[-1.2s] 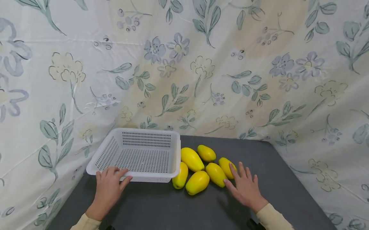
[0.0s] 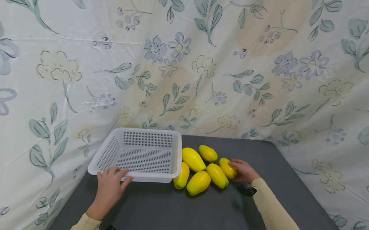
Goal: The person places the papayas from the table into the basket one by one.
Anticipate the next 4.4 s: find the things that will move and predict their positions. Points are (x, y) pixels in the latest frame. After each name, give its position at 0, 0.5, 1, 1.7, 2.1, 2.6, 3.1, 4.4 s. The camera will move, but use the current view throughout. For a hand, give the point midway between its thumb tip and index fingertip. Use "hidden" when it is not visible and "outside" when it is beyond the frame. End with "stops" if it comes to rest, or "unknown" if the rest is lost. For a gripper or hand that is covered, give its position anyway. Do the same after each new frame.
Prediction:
small yellow papaya: (228, 168) (228, 168) (229, 153) (154, 154) (153, 163) (152, 167) stops
right hand: (232, 162) (233, 163) (233, 149) (156, 148) (153, 158) (153, 165) (166, 146) (242, 152)

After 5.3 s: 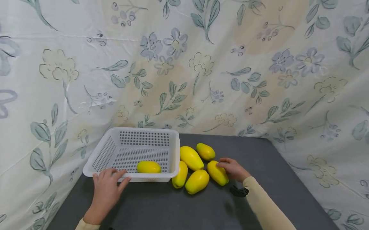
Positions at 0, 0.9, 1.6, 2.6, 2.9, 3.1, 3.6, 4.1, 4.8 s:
yellow papaya with green tip: (218, 172) (217, 173) (228, 148) (170, 141) (165, 146) (165, 149) (161, 160) (146, 156) (146, 156)
right hand: (220, 163) (218, 165) (230, 140) (170, 133) (165, 138) (164, 141) (163, 146) (173, 144) (224, 150)

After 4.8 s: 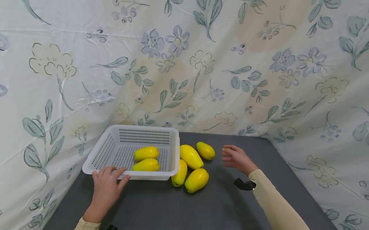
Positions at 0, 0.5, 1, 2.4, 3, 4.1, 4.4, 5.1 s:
plump yellow papaya: (197, 180) (197, 180) (197, 180) (206, 177) (221, 155) (185, 147) (168, 153) (164, 157)
right hand: (224, 148) (234, 156) (230, 159) (212, 169) (228, 149) (191, 139) (172, 144) (168, 147)

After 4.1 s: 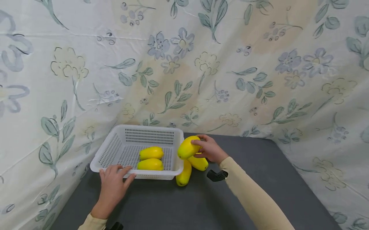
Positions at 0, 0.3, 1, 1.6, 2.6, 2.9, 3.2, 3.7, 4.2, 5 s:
plump yellow papaya: (189, 147) (172, 153) (168, 156) (168, 164) stops
long yellow papaya: (198, 161) (198, 161) (198, 161) (198, 161) (198, 161) (198, 161) (198, 161) (198, 161) (195, 157) (196, 154)
right hand: (195, 139) (177, 144) (172, 147) (176, 146) (236, 150) (241, 155) (240, 157) (226, 161) (202, 162) (188, 168)

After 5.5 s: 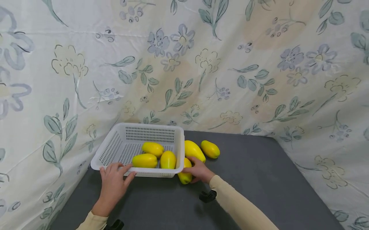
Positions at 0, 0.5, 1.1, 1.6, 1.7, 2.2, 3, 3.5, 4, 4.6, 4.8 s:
yellow papaya with green tip: (185, 171) (189, 169) (216, 154) (228, 155) (228, 156) (227, 153) (198, 144) (174, 150) (154, 157) stops
right hand: (185, 164) (189, 162) (219, 148) (231, 149) (231, 150) (231, 147) (201, 138) (176, 144) (178, 143) (193, 142) (201, 141)

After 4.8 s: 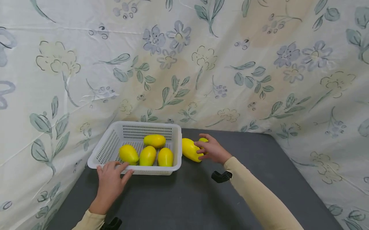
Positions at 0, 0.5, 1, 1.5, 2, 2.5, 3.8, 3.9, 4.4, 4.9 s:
long yellow papaya: (191, 149) (191, 149) (191, 149) (191, 149) (191, 149) (191, 149) (186, 147) (186, 147) (187, 147) (194, 143)
right hand: (199, 139) (222, 134) (235, 141) (234, 139) (226, 137) (213, 136) (188, 146) (188, 146) (188, 146) (199, 142)

